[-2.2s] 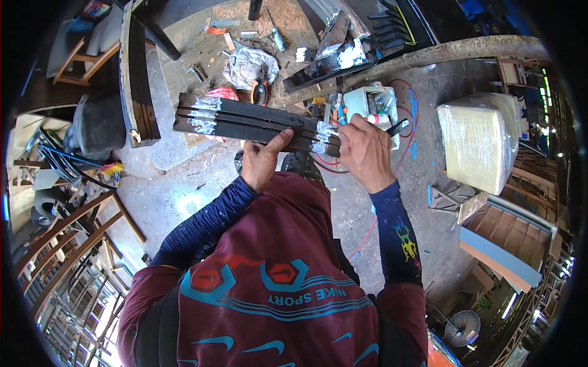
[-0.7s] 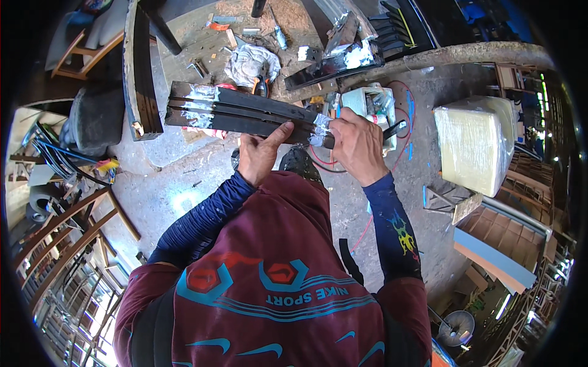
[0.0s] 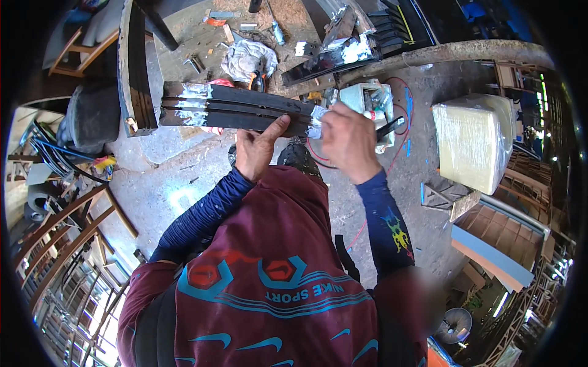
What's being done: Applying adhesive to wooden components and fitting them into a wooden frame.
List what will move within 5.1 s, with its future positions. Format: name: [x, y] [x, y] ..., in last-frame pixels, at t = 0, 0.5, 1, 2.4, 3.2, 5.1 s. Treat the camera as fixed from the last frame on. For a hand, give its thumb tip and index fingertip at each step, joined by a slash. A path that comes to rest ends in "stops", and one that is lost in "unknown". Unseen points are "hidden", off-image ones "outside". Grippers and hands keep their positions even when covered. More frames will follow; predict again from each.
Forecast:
bundle of black wooden slats: [243, 108] [246, 109] [254, 109] [263, 108] [283, 115] [246, 130]
small glue applicator stick: [322, 124] [321, 124] [324, 136] hidden [323, 85] hidden
left hand: [287, 118]/[285, 116] [288, 120]/[287, 118] [284, 116]/[285, 113] [279, 116]/[281, 116] [278, 123]/[280, 123] [253, 135]/[262, 134]
right hand: [332, 127]/[333, 126] [329, 126]/[329, 124] [330, 144]/[329, 143] [330, 140]/[322, 135] [324, 87]/[325, 87] [259, 179]/[260, 166]

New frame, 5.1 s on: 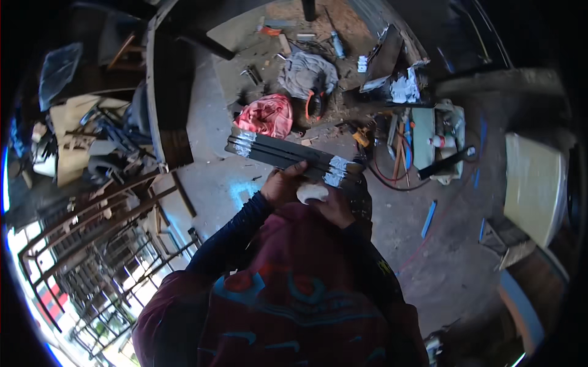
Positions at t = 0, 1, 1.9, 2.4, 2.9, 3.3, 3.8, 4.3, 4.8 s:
bundle of black wooden slats: [292, 158] [290, 97] [286, 102] stops
orange and black pliers: [315, 103] [315, 103] [324, 72] [241, 158] [240, 158] [249, 163] [238, 156] [233, 159] [223, 166]
left hand: [301, 162]/[313, 159] [293, 104]/[294, 109] [197, 179]/[206, 177] [143, 112]/[168, 110] [193, 143]/[205, 136] [247, 177]/[250, 175] [170, 138]/[187, 131] [164, 92]/[188, 86] [166, 91]/[186, 89]
right hand: [307, 201]/[311, 188] [340, 192]/[345, 186] [319, 87]/[322, 74] [252, 170]/[236, 165] [253, 169]/[245, 160] [240, 165]/[246, 165] [241, 172]/[242, 160] [229, 173]/[242, 157] [235, 178]/[237, 148]

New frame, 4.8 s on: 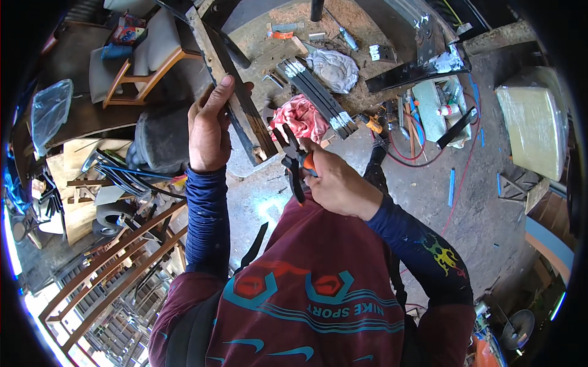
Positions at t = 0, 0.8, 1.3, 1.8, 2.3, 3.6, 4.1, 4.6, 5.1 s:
orange and black pliers: [296, 160] [288, 161] [293, 170] [267, 175] [262, 182] [257, 181] [270, 171] [258, 179] [265, 191]
left hand: [226, 78]/[240, 81] [224, 79]/[239, 80] [243, 83]/[245, 87] [226, 92]/[233, 85] [214, 105]/[225, 94] [194, 110]/[206, 101] [212, 96]/[223, 92] [214, 96]/[224, 89] [213, 90]/[248, 88]
right hand: [309, 171]/[304, 139] [287, 179]/[295, 140] [277, 185]/[294, 185] [264, 196]/[261, 193] [270, 192]/[259, 199] [256, 196]/[252, 199] [271, 182]/[266, 190] [262, 190]/[256, 180] [275, 179]/[265, 198]

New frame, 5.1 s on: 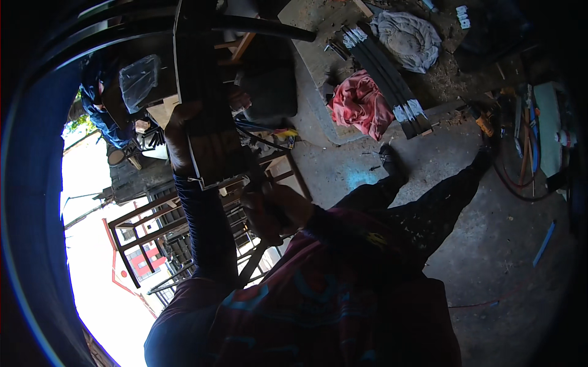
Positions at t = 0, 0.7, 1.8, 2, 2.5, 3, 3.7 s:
orange and black pliers: [260, 186] [272, 173] [260, 184] [254, 181] [359, 125] [360, 53] [409, 55]
left hand: [180, 106]/[222, 90] [169, 120]/[216, 89] [194, 103]/[228, 90] [178, 105]/[215, 90] [201, 100]/[228, 87] [207, 91]/[235, 81] [212, 90]/[242, 74]
right hand: [261, 179]/[248, 195] [265, 198]/[270, 196] [246, 205]/[253, 209] [253, 207]/[250, 208] [345, 134]/[349, 121] [295, 86]/[293, 57] [405, 111]/[415, 102]

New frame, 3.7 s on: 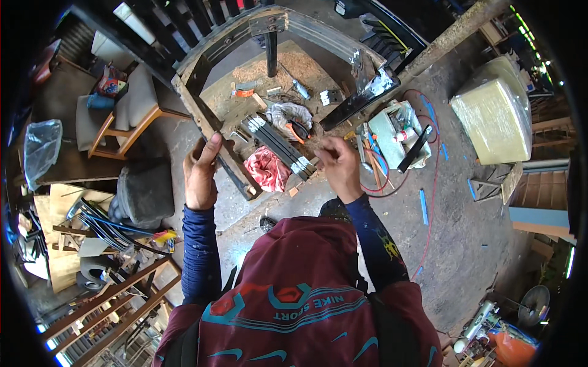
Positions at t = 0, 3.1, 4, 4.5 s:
white glue bottle with red label: [404, 135] [315, 150] [284, 64] hidden
black wooden chair frame: [188, 87] [180, 93] [171, 121] [176, 92]
right hand: [320, 149]/[324, 144] [340, 144]/[321, 141] [298, 61]/[276, 49] [224, 49]/[215, 39]

